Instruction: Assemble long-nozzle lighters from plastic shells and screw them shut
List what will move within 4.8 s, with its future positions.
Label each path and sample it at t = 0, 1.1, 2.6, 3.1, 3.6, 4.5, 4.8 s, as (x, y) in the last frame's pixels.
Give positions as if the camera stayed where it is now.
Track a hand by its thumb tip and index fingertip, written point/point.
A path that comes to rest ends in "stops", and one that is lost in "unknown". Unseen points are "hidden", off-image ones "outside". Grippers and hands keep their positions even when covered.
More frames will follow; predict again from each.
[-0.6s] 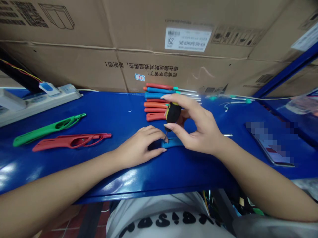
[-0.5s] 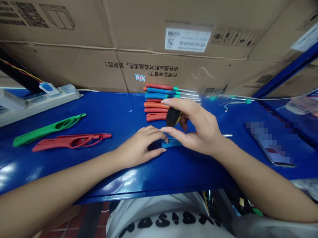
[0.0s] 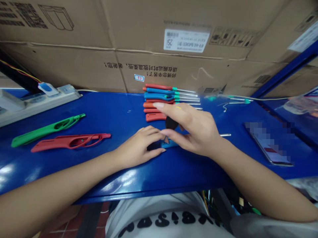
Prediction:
black and yellow screwdriver: (171, 123) (171, 116) (172, 122) (174, 118) (173, 116) (174, 116) (175, 116)
right hand: (166, 130)/(156, 107) (173, 119)/(162, 95) (167, 129)/(158, 110) (173, 118)/(163, 101) (174, 116)/(163, 101) (177, 115)/(161, 97) (179, 113)/(162, 97)

